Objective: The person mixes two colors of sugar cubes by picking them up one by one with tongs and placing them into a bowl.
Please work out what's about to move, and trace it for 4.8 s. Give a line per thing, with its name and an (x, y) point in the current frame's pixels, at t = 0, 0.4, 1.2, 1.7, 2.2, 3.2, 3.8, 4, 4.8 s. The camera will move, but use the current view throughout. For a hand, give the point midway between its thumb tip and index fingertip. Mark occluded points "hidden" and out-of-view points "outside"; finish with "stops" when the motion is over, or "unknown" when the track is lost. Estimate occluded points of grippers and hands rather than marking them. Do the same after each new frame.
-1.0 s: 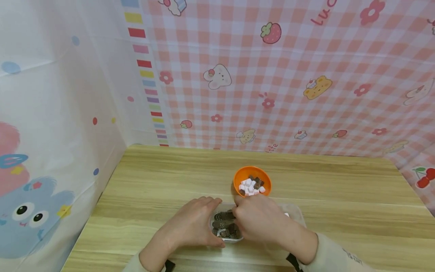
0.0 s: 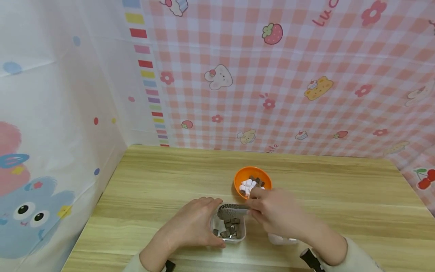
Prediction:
metal tongs: (235, 210) (261, 180) (272, 182) (252, 197) (238, 211) (230, 216) (234, 212) (240, 205) (272, 174)
brown sugar cube: (224, 212) (246, 179) hidden hidden hidden hidden hidden hidden hidden
brown sugar cube: hidden (223, 215) (223, 215) (223, 215) (223, 215) (223, 215) (224, 216) (228, 207) (239, 184)
right hand: (245, 207) (268, 183) (275, 182) (258, 196) (249, 208) (245, 206) (246, 206) (251, 202) (277, 176)

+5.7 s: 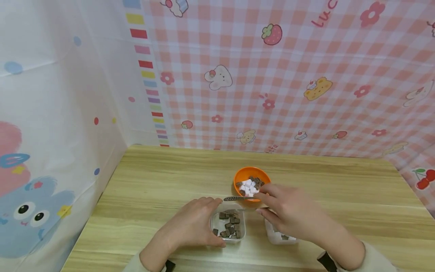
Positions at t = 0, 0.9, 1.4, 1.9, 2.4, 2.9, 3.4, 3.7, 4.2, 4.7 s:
metal tongs: (245, 203) (229, 215) (228, 215) (227, 215) (241, 204) (271, 177) (269, 179) (259, 191) (244, 211) (235, 214)
brown sugar cube: (223, 216) (223, 216) (223, 216) (223, 216) (227, 206) (243, 190) stops
right hand: (252, 201) (241, 208) (241, 208) (241, 208) (250, 203) (273, 180) (274, 183) (266, 193) (253, 210) (251, 207)

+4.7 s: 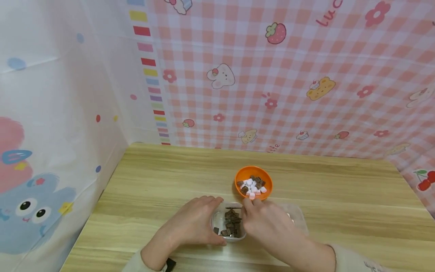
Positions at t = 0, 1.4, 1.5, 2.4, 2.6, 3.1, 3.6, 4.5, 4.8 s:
metal tongs: (236, 213) (236, 211) (238, 211) (272, 175) (271, 178) (253, 198) (239, 211) (230, 214) (229, 214)
brown sugar cube: hidden (231, 212) (231, 212) (249, 193) (249, 193) hidden hidden hidden hidden
right hand: (252, 206) (251, 205) (249, 206) (276, 179) (275, 180) (260, 196) (251, 210) (247, 209) (246, 207)

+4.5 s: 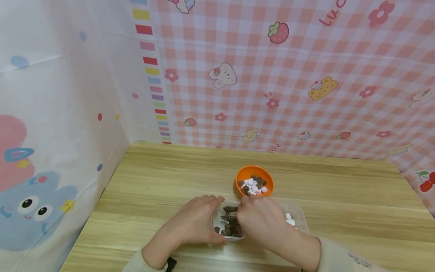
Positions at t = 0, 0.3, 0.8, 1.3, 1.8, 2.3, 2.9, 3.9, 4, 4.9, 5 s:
metal tongs: (231, 214) (230, 214) (239, 206) (262, 180) (274, 178) (265, 182) (252, 197) (233, 216) (232, 217) (237, 210) (240, 209)
brown sugar cube: (228, 215) (227, 214) (230, 207) (249, 179) (251, 187) stops
brown sugar cube: hidden hidden hidden (228, 226) (228, 226) (228, 226) (228, 226) hidden hidden (230, 211) (231, 210)
right hand: (248, 208) (247, 207) (252, 207) (271, 183) (279, 181) (274, 185) (258, 195) (249, 218) (249, 218) (251, 212) (253, 210)

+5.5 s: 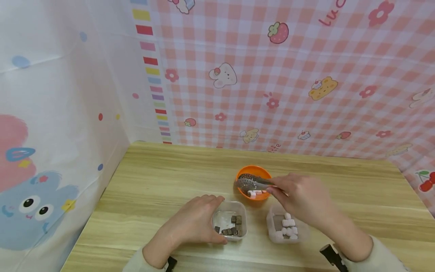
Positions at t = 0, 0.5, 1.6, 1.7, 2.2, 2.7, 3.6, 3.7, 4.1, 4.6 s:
metal tongs: (256, 183) (271, 178) (252, 197) (249, 201) (232, 219) (229, 222) (229, 213) (230, 212) (240, 202) (266, 179)
brown sugar cube: (217, 229) (217, 229) (217, 229) (217, 229) (217, 229) (218, 224) (221, 215) (222, 213) (227, 204) (252, 180)
right hand: (263, 186) (274, 178) (259, 194) (256, 197) (245, 214) (241, 216) (240, 208) (242, 208) (252, 202) (275, 181)

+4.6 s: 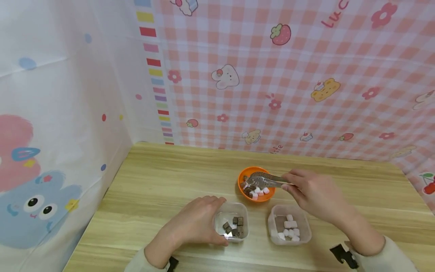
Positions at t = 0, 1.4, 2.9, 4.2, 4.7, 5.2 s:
metal tongs: (268, 181) (251, 206) (240, 210) (277, 178) (274, 180) (259, 196)
brown sugar cube: (226, 225) (226, 225) (229, 212) (253, 187) hidden hidden
right hand: (277, 182) (258, 203) (251, 209) (281, 180) (280, 183) (265, 196)

